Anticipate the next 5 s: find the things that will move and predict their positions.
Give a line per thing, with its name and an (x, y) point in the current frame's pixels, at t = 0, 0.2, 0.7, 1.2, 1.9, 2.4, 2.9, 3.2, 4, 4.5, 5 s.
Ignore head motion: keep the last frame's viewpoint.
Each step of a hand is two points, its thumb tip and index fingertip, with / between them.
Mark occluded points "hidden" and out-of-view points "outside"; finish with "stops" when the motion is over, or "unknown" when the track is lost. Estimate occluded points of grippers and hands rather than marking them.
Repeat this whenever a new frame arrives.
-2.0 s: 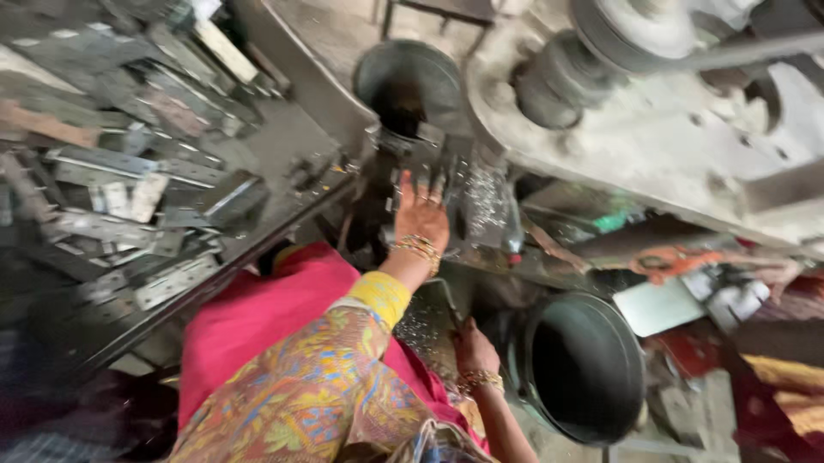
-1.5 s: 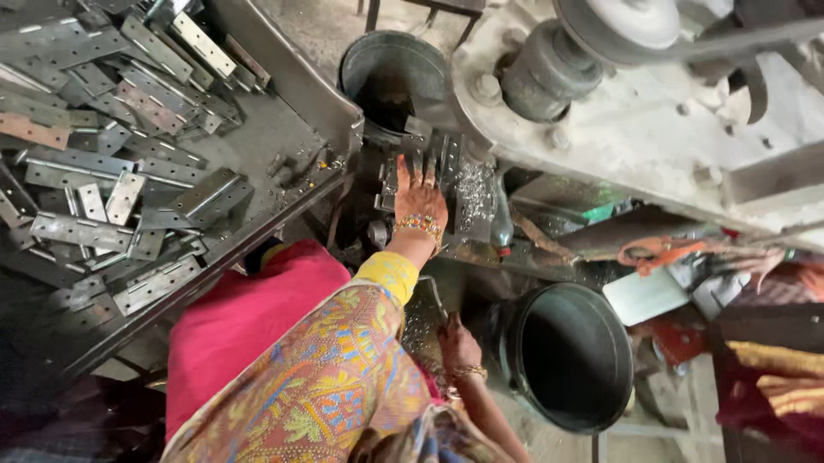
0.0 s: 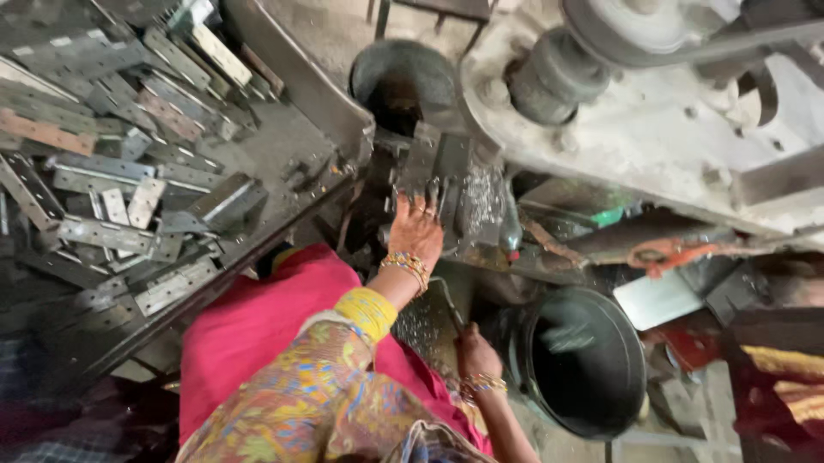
metal crank lever: (448, 300) (448, 299) (452, 291) (452, 285) (453, 283) (445, 282) (449, 288) (457, 285) (453, 283) (455, 283) (459, 286)
dark steel hinge: (444, 199) (450, 183) (454, 164) (446, 162) (454, 153) (454, 153) (454, 153) (452, 127) hidden hidden hidden
dark steel hinge: (228, 202) (228, 202) (228, 202) (228, 202) (347, 198) (429, 195) (445, 197) (443, 177) (445, 162) (442, 217) (439, 202)
left hand: (435, 222)/(430, 206) (444, 211)/(439, 198) (440, 202)/(439, 179) (434, 204)/(434, 180) (236, 189)/(230, 173) (427, 192)/(420, 189) (439, 209)/(433, 189) (439, 208)/(437, 187) (439, 196)/(437, 179) (425, 247)/(430, 227) (439, 230)/(434, 220)
right hand: (460, 331)/(469, 326) (462, 329)/(471, 323) (456, 323)/(470, 320) (460, 323)/(471, 320) (461, 333)/(473, 314) (451, 323)/(459, 317) (462, 326)/(472, 317) (479, 318)/(484, 312) (462, 323)/(476, 319) (468, 319)/(481, 300) (469, 314)/(483, 296)

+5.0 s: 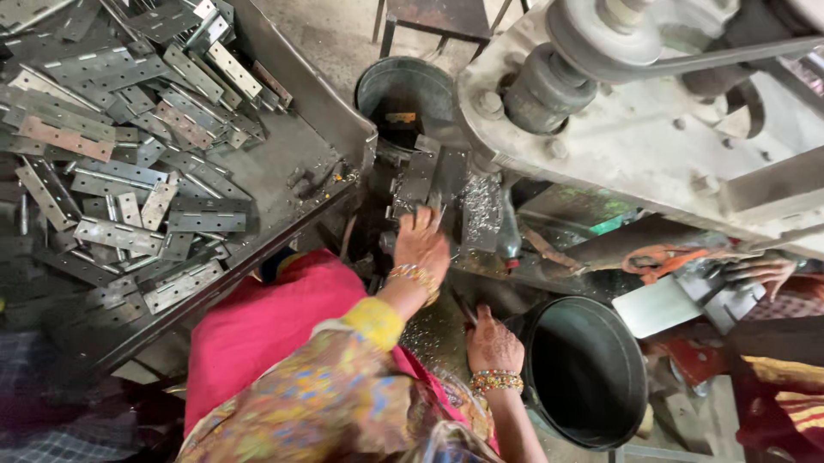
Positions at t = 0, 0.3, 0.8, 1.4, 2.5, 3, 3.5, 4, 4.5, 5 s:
metal crank lever: (458, 298) (458, 291) (443, 306) (446, 304) (457, 298) (442, 297) (460, 295) (454, 299) (446, 303) (444, 302)
dark steel hinge: (440, 215) (441, 210) (443, 206) (447, 197) (452, 176) (452, 176) (452, 176) (454, 152) (459, 151) hidden
grey steel hinge: (207, 217) (207, 217) (207, 217) (207, 217) (226, 230) (389, 224) (440, 218) (445, 196) (448, 193) (442, 169)
left hand: (440, 243)/(435, 233) (444, 236)/(434, 222) (442, 231)/(434, 217) (439, 227)/(439, 211) (239, 216)/(243, 200) (375, 203)/(378, 194) (441, 240)/(434, 237) (437, 220)/(433, 207) (438, 221)/(436, 207) (434, 219)/(427, 216)
right hand: (468, 326)/(482, 308) (473, 324)/(484, 313) (456, 343)/(468, 340) (458, 346)/(468, 337) (469, 349)/(480, 338) (453, 344)/(465, 337) (481, 315)/(485, 315) (461, 336)/(473, 324) (449, 331)/(462, 330) (455, 334)/(467, 332)

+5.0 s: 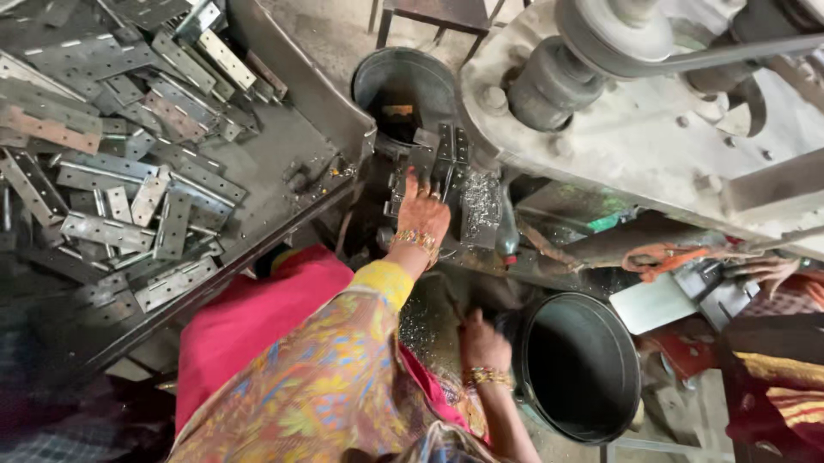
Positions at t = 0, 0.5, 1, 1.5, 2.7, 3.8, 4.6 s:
metal crank lever: (449, 293) (455, 293) (462, 287) (464, 287) (446, 294) (461, 289) (500, 301)
grey steel hinge: (448, 157) (456, 169) (448, 218) (450, 214) (452, 180) (458, 166) (458, 166)
folded grey steel hinge: (173, 225) (173, 225) (173, 225) (173, 225) (173, 225) (173, 225) (224, 189)
left hand: (440, 208)/(433, 205) (447, 196)/(444, 180) (428, 247)/(432, 230) (436, 237)/(434, 223) (445, 207)/(441, 192) (319, 192)/(318, 194) (241, 205)/(234, 186)
right hand: (461, 325)/(473, 323) (462, 333)/(474, 321) (474, 314)/(486, 296) (476, 311)/(488, 298) (453, 332)/(465, 325) (471, 339)/(482, 332) (427, 287)/(449, 265)

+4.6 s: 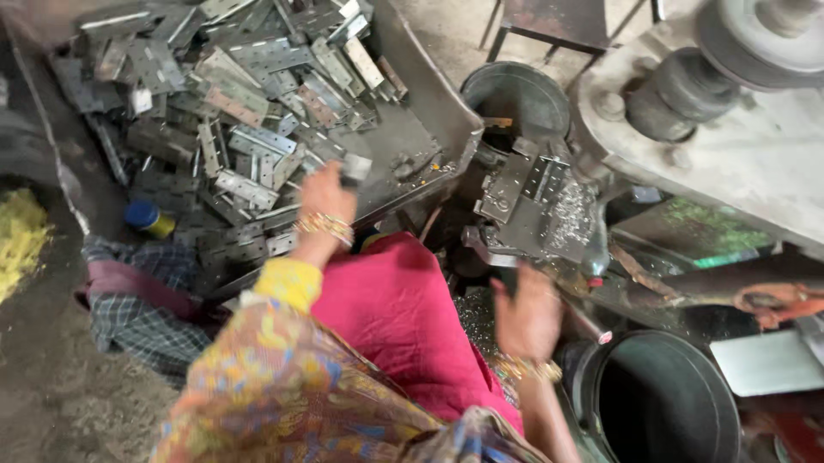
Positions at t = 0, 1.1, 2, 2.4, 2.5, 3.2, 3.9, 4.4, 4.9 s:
metal crank lever: (566, 309) (526, 304) (508, 304) (508, 305) (516, 307) (539, 287) (532, 303) (514, 303) (521, 305)
grey steel hinge: (546, 180) (546, 180) (553, 145) hidden hidden hidden hidden hidden hidden
folded grey steel hinge: (340, 167) (527, 204) (534, 188) (544, 173) (540, 181) (530, 247) (532, 207) (539, 204) (536, 190)
left hand: (340, 187)/(338, 170) (518, 232)/(512, 225) (518, 221)/(518, 204) (520, 212)/(521, 194) (519, 206)/(522, 189) (509, 257)/(520, 245) (522, 230)/(516, 218) (515, 231)/(518, 212) (522, 217)/(521, 202)
right hand: (495, 284)/(519, 268) (528, 338)/(548, 322) (508, 344)/(521, 338) (511, 345)/(526, 340) (523, 351)/(539, 342) (555, 306)/(557, 304) (536, 336)/(549, 319) (511, 342)/(525, 337) (526, 350)/(540, 346)

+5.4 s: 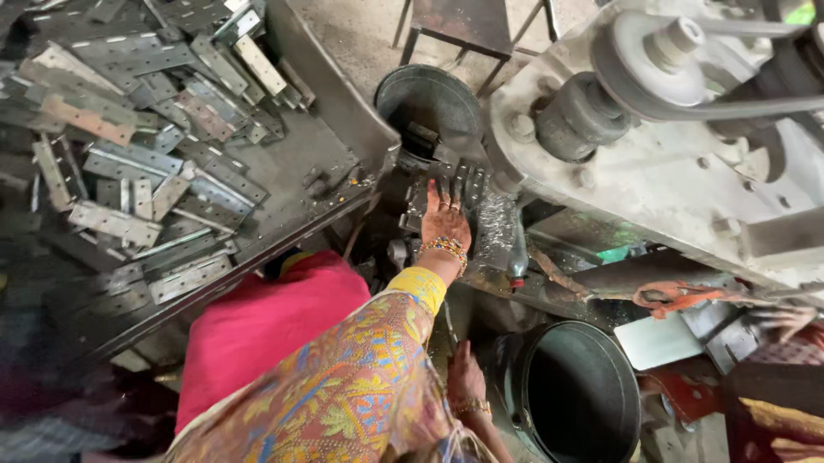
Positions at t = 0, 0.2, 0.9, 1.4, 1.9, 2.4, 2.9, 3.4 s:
metal crank lever: (448, 316) (454, 305) (459, 300) (508, 314) (465, 303) (454, 314) stops
bluish steel hinge: (221, 197) (221, 197) (240, 165) (459, 269) (458, 232) (456, 212) (467, 189) (466, 194)
left hand: (461, 218)/(461, 196) (432, 210)/(430, 199) (254, 158)/(262, 143) (444, 257)/(442, 247) (446, 264)/(438, 251) (447, 235)/(440, 228) (453, 224)/(453, 201) (451, 220)/(456, 202)
right hand: (455, 355)/(464, 347) (468, 355)/(476, 348) (468, 353)/(480, 342) (464, 277)/(455, 278) (484, 324)/(489, 316) (463, 351)/(474, 347) (443, 354)/(458, 347) (463, 358)/(472, 343)

